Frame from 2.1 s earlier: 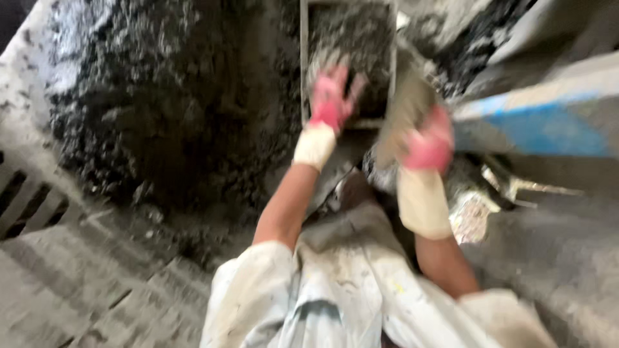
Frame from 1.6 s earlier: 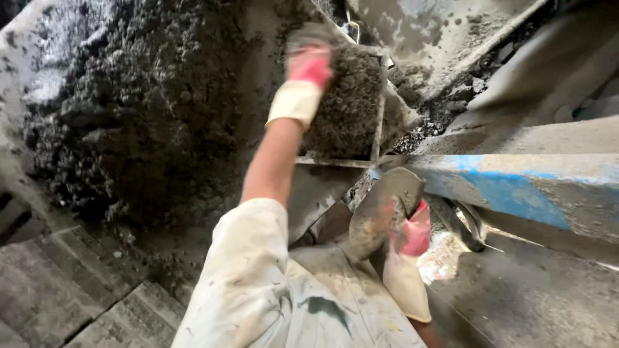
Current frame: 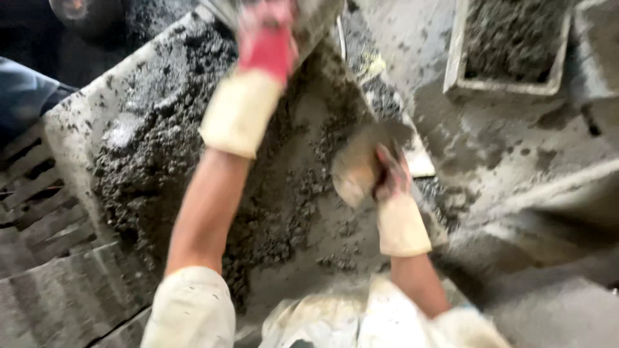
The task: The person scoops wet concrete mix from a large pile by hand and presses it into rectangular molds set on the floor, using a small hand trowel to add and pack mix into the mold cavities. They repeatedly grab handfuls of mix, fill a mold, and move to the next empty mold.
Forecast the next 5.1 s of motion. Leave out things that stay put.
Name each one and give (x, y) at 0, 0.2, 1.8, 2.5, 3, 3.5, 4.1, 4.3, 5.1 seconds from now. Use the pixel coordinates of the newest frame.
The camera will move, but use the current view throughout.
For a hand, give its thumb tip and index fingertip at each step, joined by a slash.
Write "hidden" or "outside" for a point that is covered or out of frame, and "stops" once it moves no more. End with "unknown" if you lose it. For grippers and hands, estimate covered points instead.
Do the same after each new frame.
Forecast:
rounded metal hand trowel: (366, 162) hidden (259, 115) hidden hidden (400, 182) (301, 222) (225, 213) (388, 227)
rectangular gray mold: (285, 17) (315, 95) (387, 203) stops
left hand: (283, 16)/(277, 10) (338, 173)/(330, 179) (97, 198)/(99, 175) (153, 223)/(168, 200) (197, 198)/(234, 186) (326, 219)/(328, 200) (176, 266)/(167, 251) (200, 242)/(191, 231) (349, 211)/(375, 198)
right hand: (382, 146)/(388, 131) (347, 146)/(350, 131) (258, 76)/(250, 61) (239, 187)/(238, 187) (310, 212)/(303, 208) (395, 181)/(396, 176) (304, 222)/(307, 201) (227, 223)/(240, 212) (390, 253)/(391, 235)

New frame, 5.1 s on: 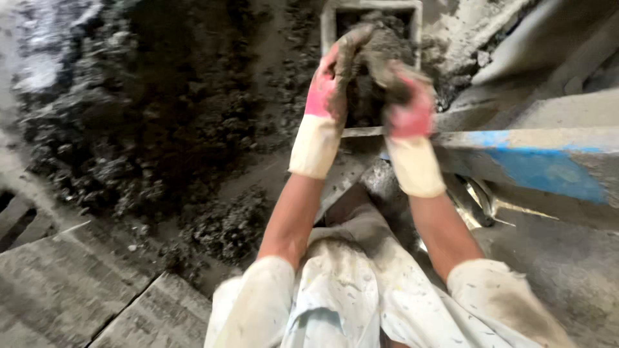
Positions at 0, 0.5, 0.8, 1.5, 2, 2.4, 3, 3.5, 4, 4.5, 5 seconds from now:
rounded metal hand trowel: (385, 70) (440, 140) (433, 140) (437, 169) (435, 194) (417, 176) (372, 149) (493, 64) (411, 140) (267, 229) (366, 54)
rectangular gray mold: (372, 60) (372, 60) (372, 60) (372, 60) (372, 60) (372, 60) (373, 63) outside outside outside outside
left hand: (346, 50)/(366, 35) (407, 78)/(406, 45) (371, 23)/(361, 0) (418, 103)/(399, 65) (376, 89)/(344, 64) (399, 121)/(374, 81) (351, 98)/(329, 71) outside (260, 212)/(239, 197) (200, 221)/(172, 232) (278, 158)/(245, 142)
right hand: (393, 102)/(391, 73) (464, 146)/(473, 131) (457, 144)/(465, 130) (461, 174)/(471, 159) (449, 208)/(466, 188) (438, 172)/(446, 162) (404, 143)/(392, 132) (515, 65)/(521, 58) (419, 117)/(421, 105) (254, 202)/(254, 180) (378, 27)/(386, 27)

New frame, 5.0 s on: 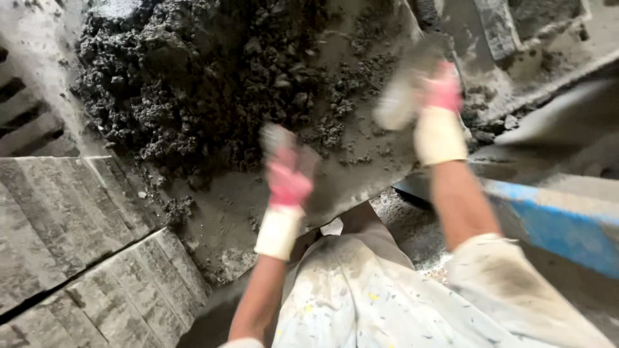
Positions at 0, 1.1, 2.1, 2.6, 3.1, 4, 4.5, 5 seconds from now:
rounded metal hand trowel: (410, 85) (338, 73) (508, 41) (325, 94) (310, 78) (373, 88) (416, 94) (305, 144)
rectangular gray mold: outside outside (403, 80) (401, 121) stops
left hand: (310, 150)/(286, 127) (289, 42)/(280, 18) (377, 146)/(370, 146) (244, 118)/(241, 109) (145, 28)/(144, 16) (261, 83)/(268, 73) (350, 107)/(351, 97) (172, 141)/(164, 131)
right hand: (429, 66)/(434, 67) (354, 99)/(352, 76) (532, 43)/(541, 40) (329, 90)/(343, 90) (300, 86)/(296, 89) (329, 128)/(323, 124) (427, 104)/(433, 90) (314, 130)/(325, 121)

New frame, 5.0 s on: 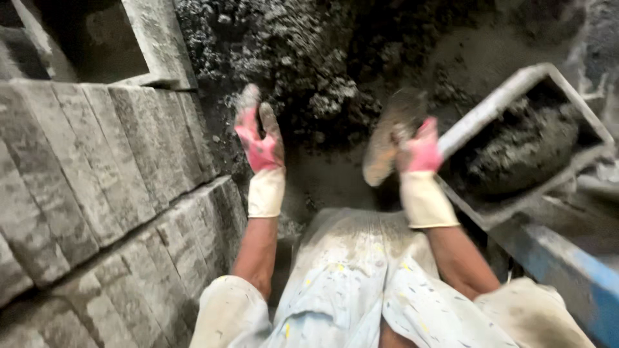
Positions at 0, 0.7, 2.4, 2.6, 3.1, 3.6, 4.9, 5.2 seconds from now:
rounded metal hand trowel: (393, 135) hidden (540, 265) (532, 273) (467, 275) (488, 295) (433, 214) (503, 205)
rectangular gray mold: (522, 145) (522, 145) (522, 145) (522, 145) (522, 145) (522, 145) (522, 145) (547, 120)
left hand: (268, 105)/(261, 88) (301, 70)/(297, 53) (552, 137)/(586, 121) (570, 160)/(590, 135) (522, 219)/(546, 184) (531, 135)/(537, 114) (476, 147)/(474, 130) (529, 136)/(527, 113)
right hand: (409, 124)/(425, 117) (346, 92)/(341, 86) (573, 264)/(572, 264) (563, 285)/(562, 281) (484, 276)/(495, 283) (514, 303)/(528, 299) (475, 232)/(467, 218) (549, 206)/(544, 193)

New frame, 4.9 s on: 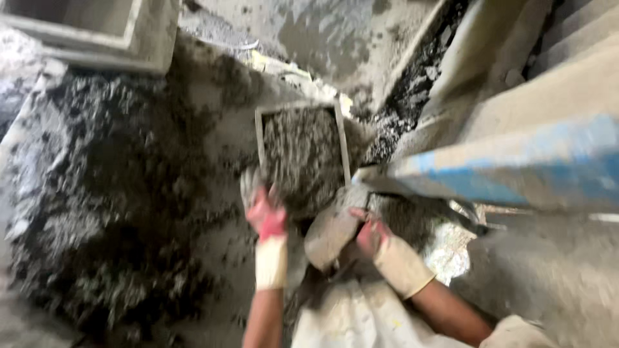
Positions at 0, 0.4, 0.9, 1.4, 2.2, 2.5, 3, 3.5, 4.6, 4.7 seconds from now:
rounded metal hand trowel: (335, 230) (357, 181) (360, 114) (378, 130) (224, 261) (194, 239) (175, 232) hidden (243, 193) (241, 194)
rectangular gray mold: (304, 159) (312, 121) outside outside hidden hidden hidden hidden hidden hidden
rectangular gray mold: (95, 27) (95, 27) (122, 22) (282, 108) (304, 157) stops
left hand: (284, 179)/(275, 171) (291, 149)/(280, 140) (136, 27)/(126, 24) (308, 168)/(311, 170) (61, 285)/(38, 294) (46, 267)/(37, 270) (97, 269)/(107, 259) (169, 223)/(177, 208) (107, 289)/(90, 280) (139, 315)/(127, 318)
right hand: (366, 212)/(357, 208) (374, 155)/(368, 150) (376, 102)/(376, 94) (362, 126)/(361, 115) (213, 252)/(227, 232) (183, 252)/(191, 233) (177, 250)/(169, 224) (256, 211)/(245, 192) (235, 189)/(229, 169) (231, 188)/(223, 171)

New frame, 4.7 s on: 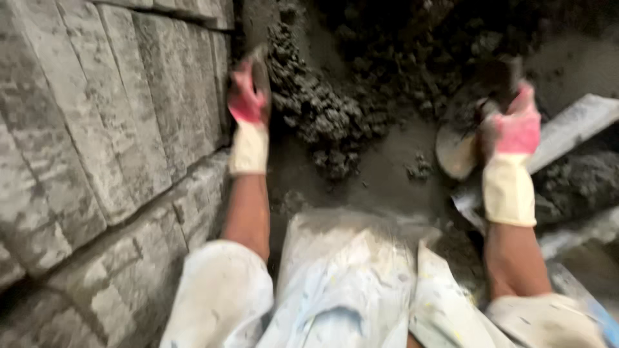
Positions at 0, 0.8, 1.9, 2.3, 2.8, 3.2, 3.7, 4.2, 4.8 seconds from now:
rounded metal hand trowel: (476, 116) hidden (338, 125) (516, 212) outside (538, 159) outside (542, 171) (613, 335)
left hand: (264, 61)/(251, 46) (506, 154)/(526, 132) (307, 131)/(300, 112) (444, 160)/(476, 149) (541, 212)/(575, 196) (512, 211)/(536, 200) (311, 31)/outside (508, 152)/(531, 134) (519, 237)/(530, 224)
right hand: (482, 99)/(509, 75) (547, 222)/(597, 189) (339, 131)/(350, 111) (478, 234)/(507, 208) outside unknown

